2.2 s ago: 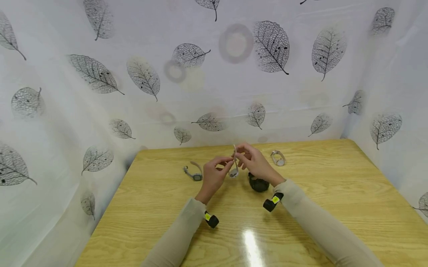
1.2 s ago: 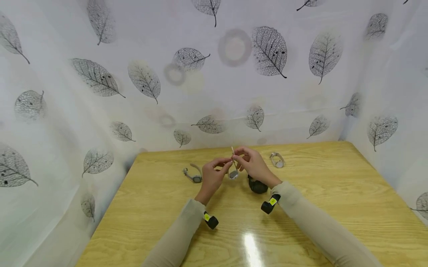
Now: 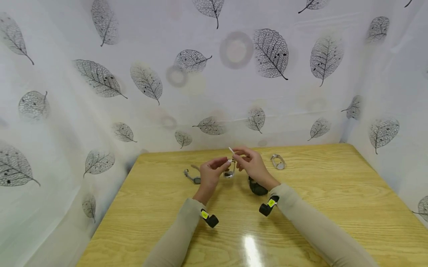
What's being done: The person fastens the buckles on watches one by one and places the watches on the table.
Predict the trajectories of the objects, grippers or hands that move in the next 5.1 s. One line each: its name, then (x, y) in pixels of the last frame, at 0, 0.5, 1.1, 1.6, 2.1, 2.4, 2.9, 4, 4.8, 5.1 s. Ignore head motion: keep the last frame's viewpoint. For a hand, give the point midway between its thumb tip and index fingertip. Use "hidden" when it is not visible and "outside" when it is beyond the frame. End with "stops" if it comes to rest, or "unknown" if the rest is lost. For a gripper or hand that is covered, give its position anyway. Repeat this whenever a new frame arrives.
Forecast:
right hand: (232, 153) (234, 155) (236, 162) (236, 165) (234, 161) stops

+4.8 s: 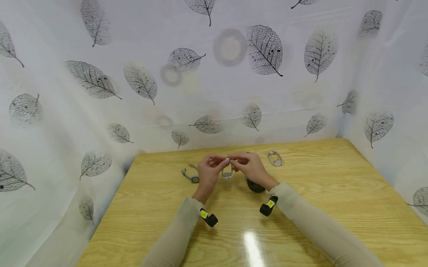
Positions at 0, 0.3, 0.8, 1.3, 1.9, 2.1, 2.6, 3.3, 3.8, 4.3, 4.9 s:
white strap watch: (227, 171) (227, 170) (228, 171) (232, 165) (231, 161) (228, 159) (227, 162) (224, 161) (224, 164) stops
right hand: (228, 160) (228, 159) (229, 160) (232, 153) (232, 151) (231, 155) (231, 157) (227, 156) (226, 159) (225, 163) (225, 163)

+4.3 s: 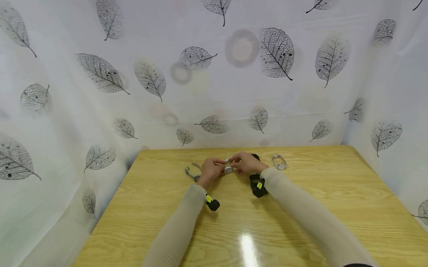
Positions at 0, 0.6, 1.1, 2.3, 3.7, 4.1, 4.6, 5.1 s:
left hand: (225, 165) (225, 165) (225, 165) (202, 158) (190, 167) (190, 169) stops
right hand: (230, 163) (229, 163) (229, 162) (212, 156) (197, 166) stops

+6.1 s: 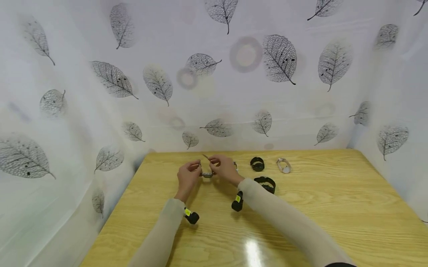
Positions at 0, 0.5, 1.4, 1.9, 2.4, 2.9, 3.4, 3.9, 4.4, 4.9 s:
gray strap watch: (207, 173) (210, 168) (216, 169) (218, 170) (218, 171) (219, 174) (219, 174) (221, 174) stops
left hand: (200, 164) (204, 158) (208, 157) (211, 157) (211, 157) (213, 159) (211, 157) (214, 159) (216, 162) (219, 165)
right hand: (208, 163) (212, 157) (221, 156) (222, 154) (222, 156) (221, 161) stops

